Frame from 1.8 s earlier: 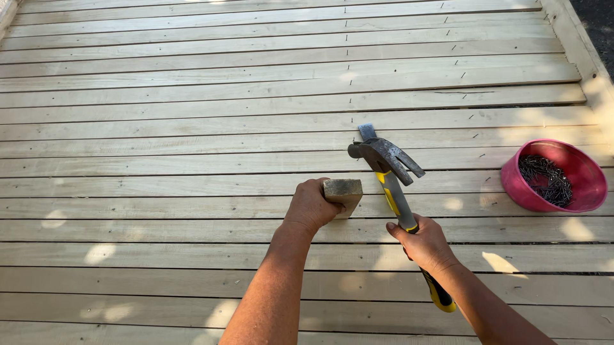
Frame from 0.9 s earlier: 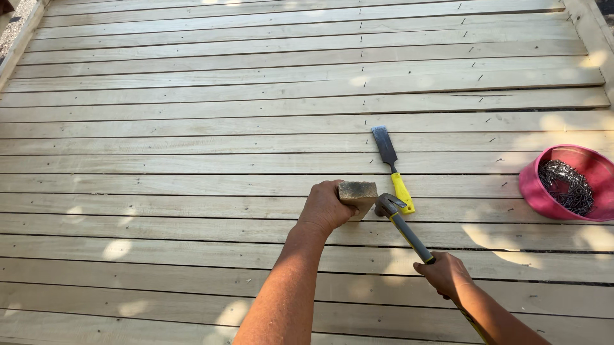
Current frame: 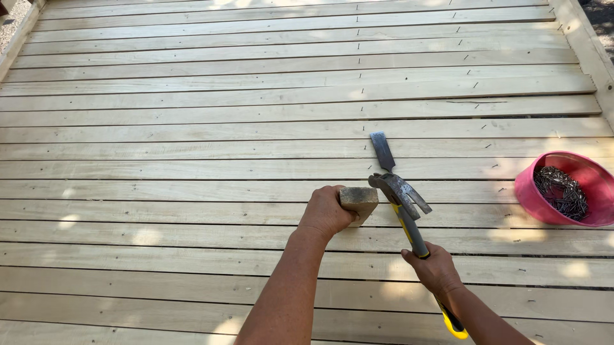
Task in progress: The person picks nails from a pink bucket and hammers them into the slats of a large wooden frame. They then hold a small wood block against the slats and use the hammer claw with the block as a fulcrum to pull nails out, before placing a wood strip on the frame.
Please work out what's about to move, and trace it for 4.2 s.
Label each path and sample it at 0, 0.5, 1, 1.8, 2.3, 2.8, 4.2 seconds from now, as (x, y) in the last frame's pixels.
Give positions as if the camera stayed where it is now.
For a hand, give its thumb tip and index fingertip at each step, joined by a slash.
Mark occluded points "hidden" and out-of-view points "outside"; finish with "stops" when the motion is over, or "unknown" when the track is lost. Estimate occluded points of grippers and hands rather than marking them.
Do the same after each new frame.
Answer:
claw hammer with yellow, grey and black handle: (415, 240) (442, 236) (435, 243) (406, 220) (409, 237) (431, 217) (409, 241)
small wood block: (359, 203) (340, 189) (344, 187) (342, 186) (343, 191) (348, 187) (356, 185)
chisel with yellow handle: (390, 172) (405, 173) (416, 165) stops
left hand: (358, 216)/(353, 204) (346, 206)/(339, 190) (348, 203)/(343, 188) (345, 200)/(340, 183) (347, 202)/(342, 185) (350, 201)/(345, 188) (356, 198)/(350, 186)
right hand: (399, 252)/(409, 255) (428, 243)/(441, 254) (421, 253)/(432, 263) (391, 240)/(405, 252) (394, 250)/(411, 260) (408, 227)/(419, 241) (395, 244)/(406, 253)

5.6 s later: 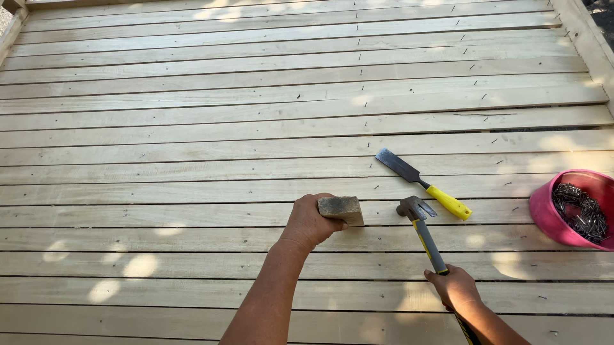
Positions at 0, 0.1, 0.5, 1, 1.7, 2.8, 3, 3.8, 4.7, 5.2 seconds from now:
claw hammer with yellow, grey and black handle: (436, 262) (441, 248) (451, 215) (445, 225) (423, 251) (419, 246) (418, 247) (422, 230) (418, 227) (425, 222)
small wood block: (342, 210) (341, 203) (337, 167) (349, 162) (345, 162) (350, 152) (353, 174) (353, 181) (349, 159) (346, 157)
left hand: (348, 225)/(341, 205) (346, 219)/(341, 201) (345, 182)/(338, 164) (353, 176)/(345, 161) (350, 173)/(342, 157) (356, 170)/(350, 152) (355, 187)/(350, 167) (354, 196)/(347, 176) (353, 174)/(339, 157) (349, 168)/(336, 152)
right hand: (423, 271)/(433, 275) (429, 259)/(438, 265) (434, 223)/(447, 232) (433, 236)/(442, 242) (414, 261)/(425, 268) (404, 257)/(414, 267) (404, 259)/(415, 270) (402, 237)/(413, 251) (406, 238)/(415, 249) (411, 234)/(421, 243)

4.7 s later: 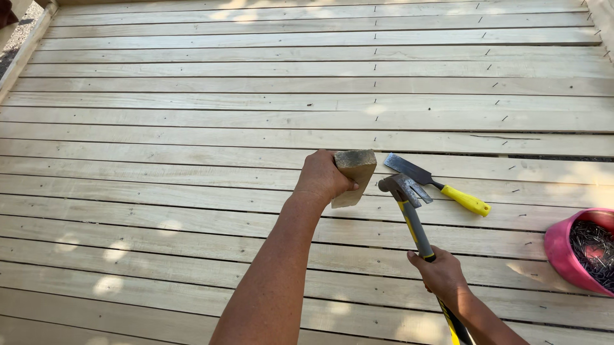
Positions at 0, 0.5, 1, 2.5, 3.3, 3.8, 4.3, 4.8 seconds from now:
claw hammer with yellow, grey and black handle: (423, 246) (431, 242) (434, 240) (429, 219) (422, 225) (422, 225) (421, 224) (440, 208)
small wood block: (354, 174) (351, 171) (355, 172) (354, 171) (358, 174) (359, 174) (364, 176) (369, 167)
left hand: (357, 190)/(344, 171) (354, 184)/(342, 165) (357, 185)/(345, 166) (356, 185)/(347, 165) (359, 185)/(355, 168) (358, 185)/(354, 168) (370, 174)/(350, 141) (377, 166)/(352, 132)
right hand: (409, 257)/(417, 268) (415, 253)/(424, 264) (417, 250)/(425, 263) (409, 229)/(422, 243) (402, 236)/(420, 251) (403, 236)/(420, 250) (399, 236)/(417, 250) (412, 221)/(425, 237)

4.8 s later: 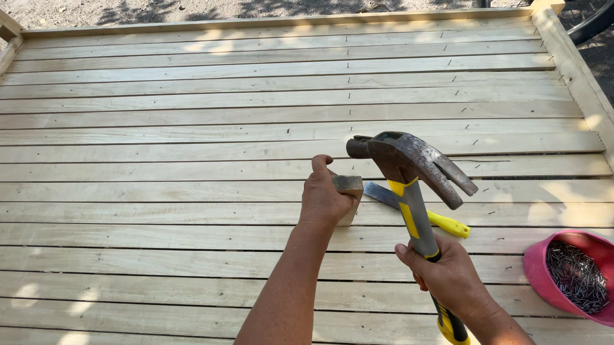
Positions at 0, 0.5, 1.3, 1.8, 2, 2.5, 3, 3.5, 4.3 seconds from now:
claw hammer with yellow, grey and black handle: (422, 236) (411, 246) (419, 242) (417, 250) (401, 258) (398, 266) (421, 250) (422, 251) (386, 243)
small wood block: (349, 196) (341, 197) (339, 201) (328, 200) (329, 200) (332, 200) (330, 172) (320, 185) (325, 183)
left hand: (357, 194)/(330, 161) (351, 197)/(317, 157) (344, 209)/(337, 185) (333, 209)/(326, 186) (334, 210)/(326, 185) (337, 211)/(330, 187) (335, 186)/(327, 161) (325, 195)/(320, 176) (332, 186)/(302, 138)
right hand: (396, 250)/(409, 265) (385, 260)/(401, 274) (400, 254)/(411, 269) (397, 261)/(408, 276) (386, 267)/(395, 276) (386, 273)/(397, 280) (406, 260)/(417, 270) (407, 260)/(420, 271) (371, 255)/(385, 266)

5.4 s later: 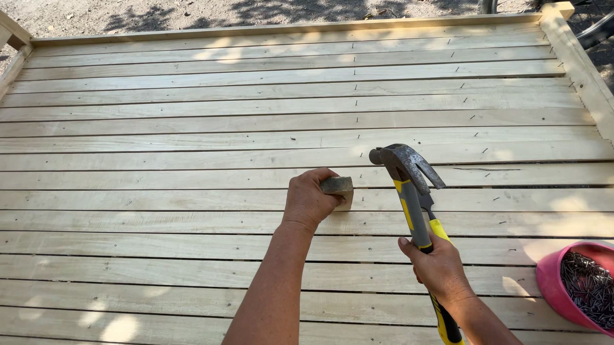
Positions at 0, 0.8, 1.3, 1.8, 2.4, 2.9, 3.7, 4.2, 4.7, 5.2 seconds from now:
claw hammer with yellow, grey and black handle: (421, 235) (414, 253) (416, 263) (405, 244) (412, 247) (416, 245) (416, 246) (416, 247) (401, 190) (388, 204)
small wood block: (340, 192) (345, 194) (344, 197) (344, 193) (348, 190) (345, 190) (330, 161) (334, 157) (338, 152) (339, 154)
left hand: (344, 202)/(339, 181) (351, 201)/(344, 186) (353, 203)/(342, 189) (355, 199)/(343, 187) (356, 197)/(346, 185) (353, 198)/(344, 180) (339, 172)/(332, 156) (343, 168)/(336, 149) (346, 164)/(339, 143) (348, 167)/(341, 151)
right hand: (399, 241)/(408, 254) (399, 261)/(410, 271) (406, 283)/(418, 292) (395, 254)/(408, 261) (403, 262)/(414, 271) (405, 261)/(415, 266) (406, 264)/(418, 271) (405, 264)/(418, 272) (383, 204)/(395, 213) (373, 217)/(387, 224)

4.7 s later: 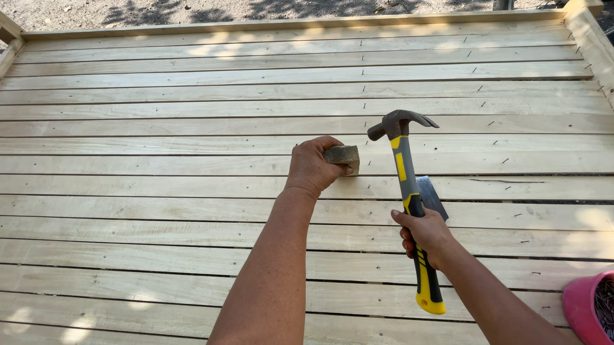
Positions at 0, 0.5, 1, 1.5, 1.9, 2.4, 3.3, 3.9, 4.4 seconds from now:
claw hammer with yellow, grey and black handle: (412, 201) (396, 215) (415, 209) (388, 217) (390, 217) (423, 212) (419, 239) stops
small wood block: (343, 159) (345, 161) (343, 165) (343, 168) (349, 162) (346, 164) (347, 164) (346, 137) (354, 128)
left hand: (352, 172)/(345, 149) (355, 176)/(348, 158) (352, 180)/(346, 158) (350, 184)/(346, 164) (350, 179)/(349, 155) (347, 182)/(348, 157) (348, 181)/(348, 157) (348, 150)/(345, 126) (358, 140)/(352, 112)
right hand: (391, 216)/(404, 226) (380, 228)/(395, 236) (395, 221)/(408, 232) (370, 232)/(382, 237) (372, 230)/(386, 237) (401, 232)/(411, 244) (401, 253)/(413, 261) (405, 264)/(415, 271) (405, 260)/(418, 269)

